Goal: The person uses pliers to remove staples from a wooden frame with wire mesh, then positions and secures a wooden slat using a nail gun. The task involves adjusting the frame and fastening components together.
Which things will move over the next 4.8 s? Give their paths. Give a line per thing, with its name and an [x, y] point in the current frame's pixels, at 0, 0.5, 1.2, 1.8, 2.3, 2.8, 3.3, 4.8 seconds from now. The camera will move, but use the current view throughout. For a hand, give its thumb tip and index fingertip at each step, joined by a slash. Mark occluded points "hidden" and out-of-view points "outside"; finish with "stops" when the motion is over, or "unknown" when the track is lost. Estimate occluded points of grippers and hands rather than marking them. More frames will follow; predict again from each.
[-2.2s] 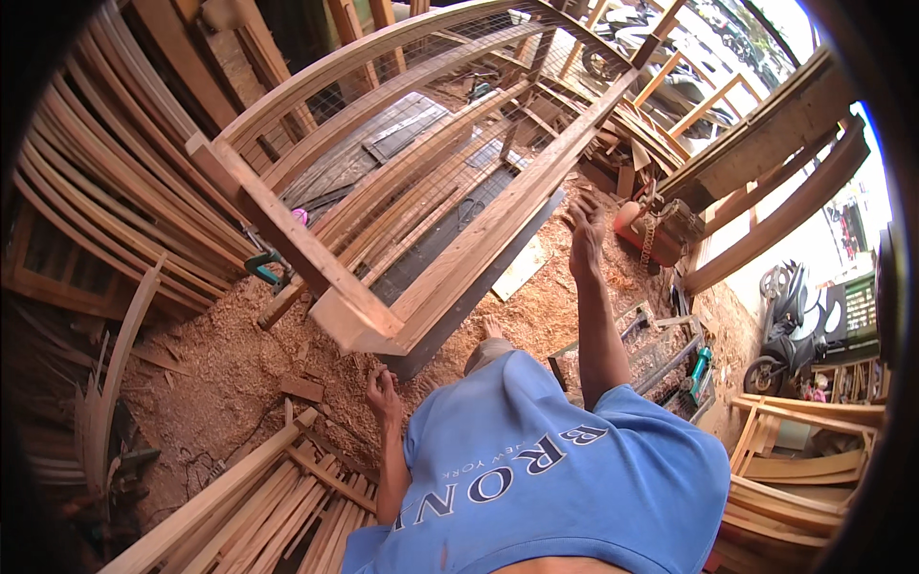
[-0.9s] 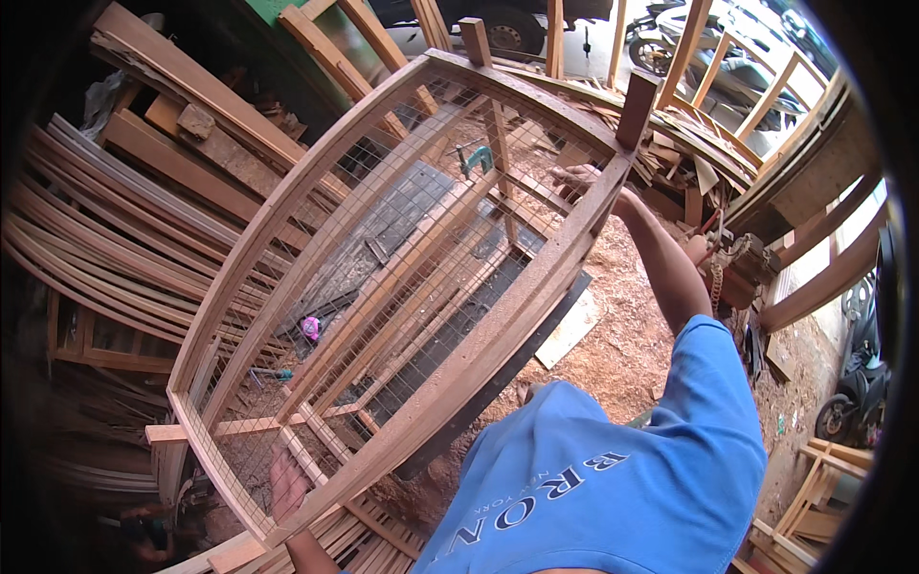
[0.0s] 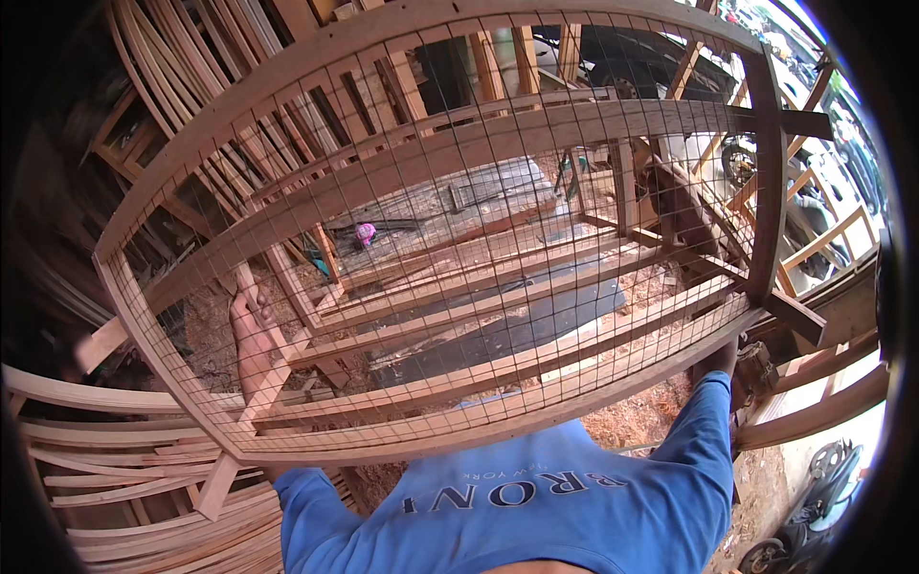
wooden rack frame with wire mesh: [445, 244] [472, 247] [486, 283] [486, 306] [492, 307] [499, 321] [472, 281] [480, 283]
left hand: [274, 311]/[287, 309] [304, 327]/[315, 324] [346, 371]/[354, 365] [191, 466]/[191, 463] [302, 296]/[319, 321] [298, 314]/[301, 326] [263, 337]/[251, 324] [460, 388]/[445, 370]
right hand: [721, 278]/[709, 271] [700, 274]/[688, 269] [692, 277]/[679, 271] [829, 184]/[823, 171] [615, 175]/[614, 192] [653, 161]/[642, 172] [696, 160]/[684, 155] [515, 371]/[516, 345]

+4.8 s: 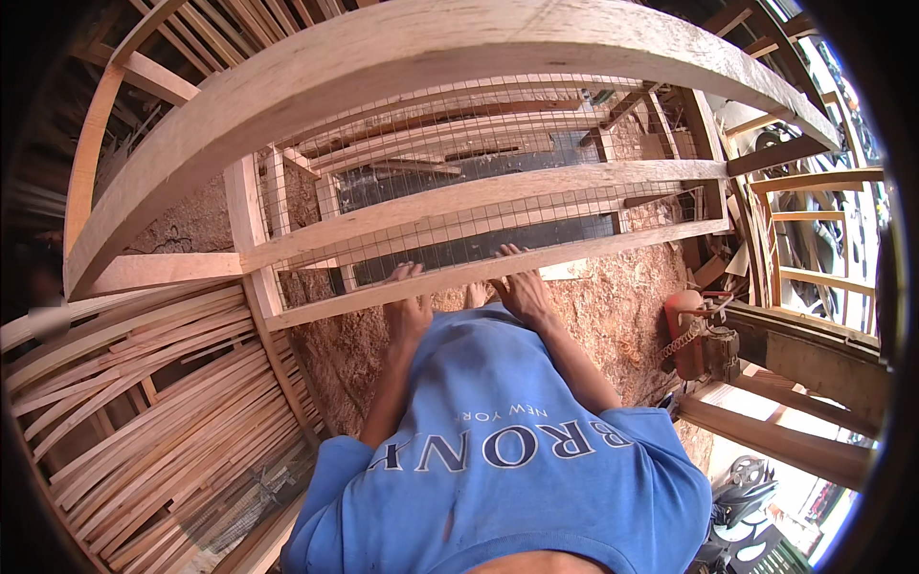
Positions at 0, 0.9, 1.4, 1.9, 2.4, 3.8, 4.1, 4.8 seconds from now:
wooden rack frame with wire mesh: [474, 172] [462, 152] [413, 176] [413, 176] [436, 161] [480, 163] [459, 141] [472, 112]
left hand: [428, 289]/[414, 266] [446, 280]/[433, 248] [407, 303]/[411, 282] [438, 303]/[427, 240] [434, 299]/[424, 229] [473, 149]/[468, 130] [466, 154]/[470, 142] [474, 147]/[471, 141]
right hand: [491, 281]/[499, 252] [464, 279]/[465, 241] [484, 274]/[494, 242] [437, 263]/[487, 224] [438, 220]/[479, 204] [366, 341]/[367, 325] [409, 317]/[415, 297] [478, 244]/[501, 224]

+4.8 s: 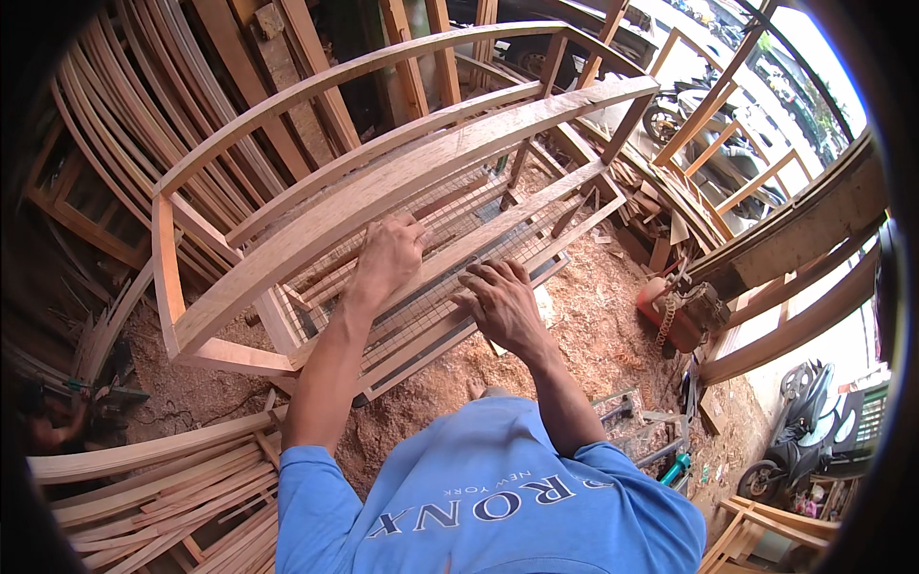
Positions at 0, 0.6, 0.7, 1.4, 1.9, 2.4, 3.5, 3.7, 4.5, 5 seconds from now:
left hand: [426, 234]/[421, 232] [405, 247]/[405, 244] [405, 248]/[404, 246] [410, 234]/[405, 227] [411, 240]/[405, 234] [410, 236]/[404, 230] [403, 238]/[398, 233] [402, 232]/[397, 227] [399, 230]/[387, 217] [388, 238]/[373, 228]
right hand: [456, 297]/[465, 278] [467, 227]/[472, 229] [465, 228]/[471, 230] [451, 223]/[460, 220] [455, 206]/[448, 196] [451, 206]/[454, 194] [453, 199]/[452, 195] [450, 196]/[451, 194] [455, 187]/[461, 186] [460, 192]/[457, 180]

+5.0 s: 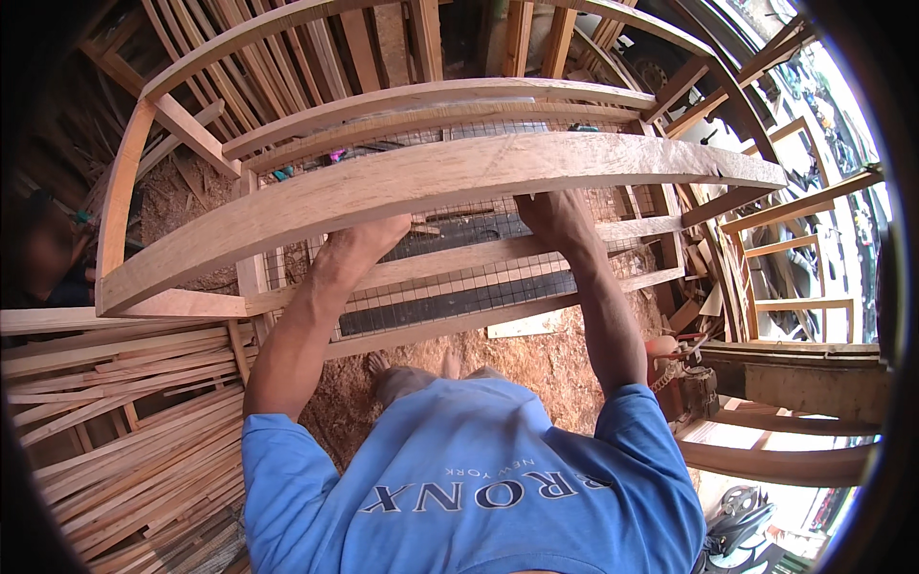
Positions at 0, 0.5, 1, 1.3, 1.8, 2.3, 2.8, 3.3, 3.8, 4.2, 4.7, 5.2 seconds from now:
left hand: [411, 199]/[400, 180] [432, 217]/[417, 184] [427, 208]/[412, 180] [432, 205]/[421, 181] [430, 209]/[422, 195] [432, 207]/[424, 192] [434, 206]/[427, 190] [446, 232]/[437, 213] [461, 283]/[438, 225] [464, 283]/[436, 228] [452, 293]/[426, 248] [442, 297]/[429, 244]
right hand: [513, 182]/[516, 166] [499, 205]/[508, 180] [501, 202]/[504, 174] [508, 197]/[508, 177] [483, 205]/[494, 182] [480, 199]/[499, 179] [492, 196]/[494, 185] [470, 253]/[487, 226] [469, 273]/[484, 222] [467, 272]/[482, 222] [469, 274]/[488, 238] [474, 271]/[484, 225]

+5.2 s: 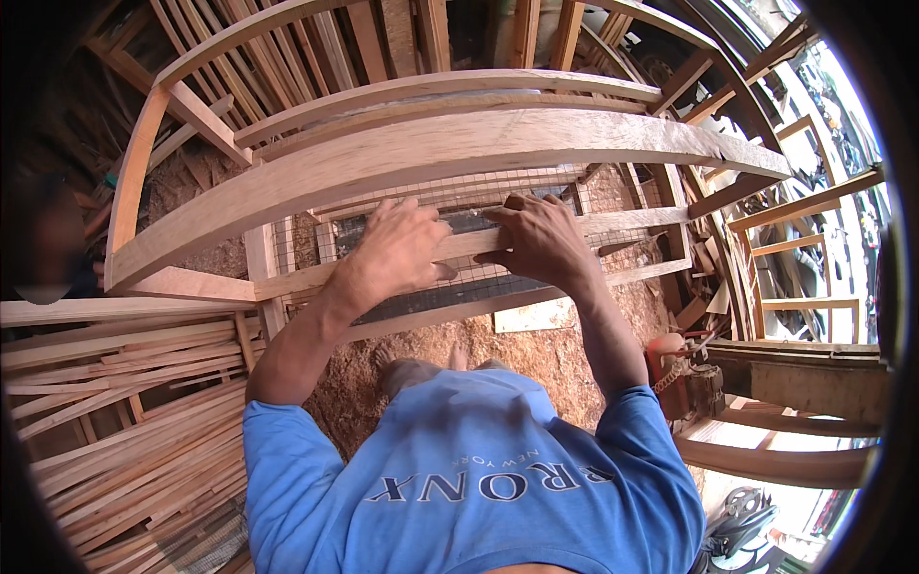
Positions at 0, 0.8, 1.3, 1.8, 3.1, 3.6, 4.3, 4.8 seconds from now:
left hand: [450, 285]/[438, 232] [377, 189]/[361, 165] [408, 217]/[375, 152] [413, 239]/[380, 153] [433, 328]/[431, 293] [400, 320]/[430, 291] [408, 312]/[430, 295] [408, 312]/[432, 292]
right hand: [483, 260]/[492, 214] [536, 174]/[548, 153] [538, 172]/[548, 151] [496, 207]/[496, 198] [490, 313]/[472, 283] [494, 306]/[473, 284] stops

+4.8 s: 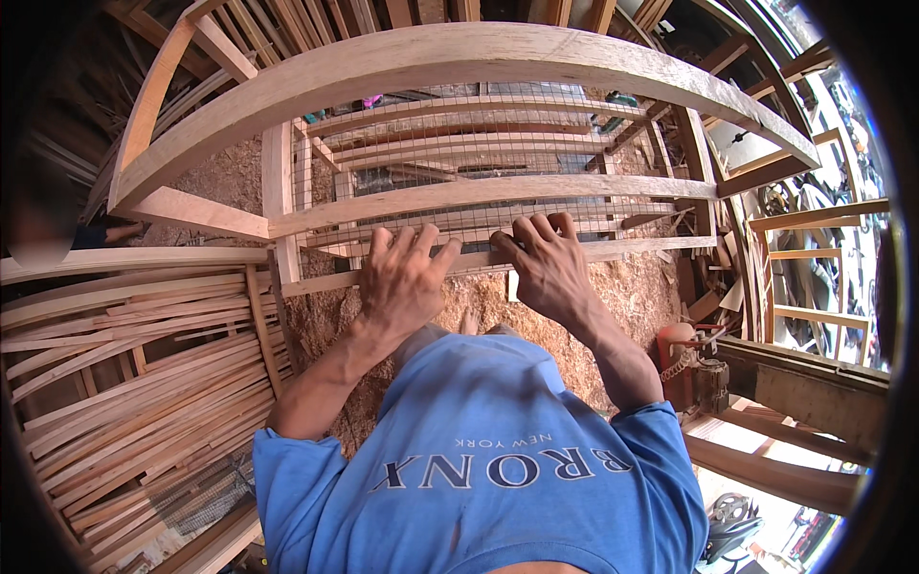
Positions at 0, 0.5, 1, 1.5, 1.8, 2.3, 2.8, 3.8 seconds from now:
left hand: [425, 260]/[452, 240] [428, 270]/[448, 233] [450, 302]/[449, 281] [417, 331]/[418, 326] [360, 307]/[362, 302] [351, 350]/[351, 348] [352, 340]/[355, 338] [457, 259]/[470, 235]
right hand: [517, 265]/[497, 233] [524, 269]/[516, 222] [532, 309]/[538, 291] [465, 347]/[472, 338] [471, 349]/[470, 345] [462, 357]/[465, 351] [457, 361]/[459, 355] [490, 249]/[481, 245]

